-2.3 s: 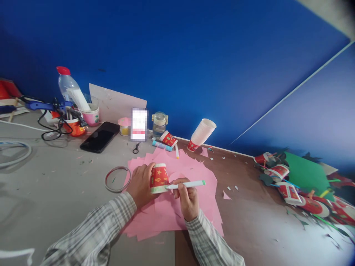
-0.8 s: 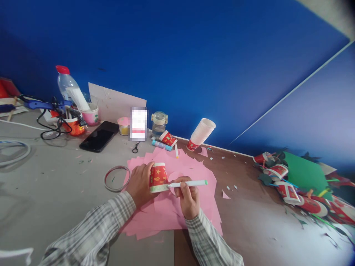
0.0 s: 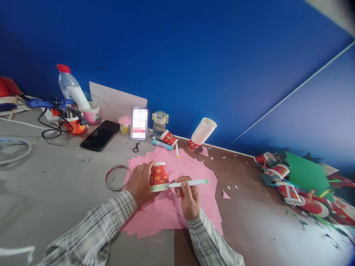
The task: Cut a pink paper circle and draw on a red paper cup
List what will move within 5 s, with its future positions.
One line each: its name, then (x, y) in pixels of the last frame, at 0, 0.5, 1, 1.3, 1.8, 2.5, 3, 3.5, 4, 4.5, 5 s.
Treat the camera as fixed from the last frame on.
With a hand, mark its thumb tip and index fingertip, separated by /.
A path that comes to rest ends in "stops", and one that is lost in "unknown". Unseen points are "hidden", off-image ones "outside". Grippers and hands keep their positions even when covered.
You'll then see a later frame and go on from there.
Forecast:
white marker with green end: (189, 183) (187, 183) (190, 182) (189, 184) (192, 184) (179, 185) (174, 191) (173, 196) (186, 187) (182, 187) (181, 187)
left hand: (164, 186)/(156, 162) (165, 187)/(156, 162) (165, 187)/(156, 162) (166, 187)/(156, 162) (163, 186)/(155, 162) (165, 185)/(153, 159) (166, 196)/(156, 160) (164, 190)/(157, 163) stops
right hand: (184, 181)/(176, 183) (182, 181)/(174, 183) (187, 180)/(179, 181) (185, 182)/(177, 182) (187, 180)/(182, 172) (174, 188)/(173, 174) (170, 186)/(165, 179) (169, 191)/(163, 183) (184, 188)/(174, 182) (177, 188)/(169, 184) (176, 187)/(168, 185)

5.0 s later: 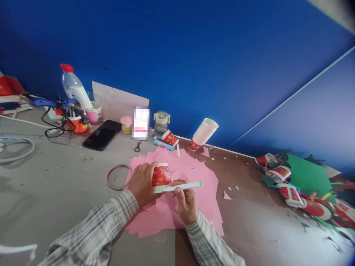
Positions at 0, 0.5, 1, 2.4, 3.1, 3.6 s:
white marker with green end: (183, 187) (185, 185) (183, 186) (188, 182) (188, 182) (196, 180)
right hand: (178, 187)/(170, 185) (181, 184)/(173, 183) (178, 185)/(171, 184) (185, 181)/(177, 182) (185, 181)/(176, 182) (192, 179)/(185, 173)

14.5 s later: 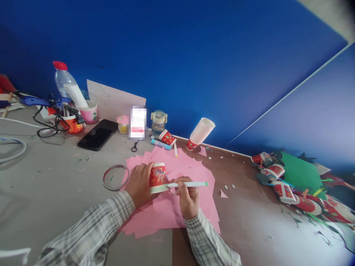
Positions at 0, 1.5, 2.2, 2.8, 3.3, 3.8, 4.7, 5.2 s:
white marker with green end: (187, 184) (187, 185) (194, 184) (192, 188) (190, 183) (186, 180) (192, 178) (186, 184)
right hand: (179, 182)/(175, 183) (180, 182)/(175, 184) (188, 178)/(185, 170) (185, 181)/(184, 171) (183, 179)/(187, 167) (178, 178)/(182, 165) (187, 173)/(184, 164) (179, 179)/(182, 168)

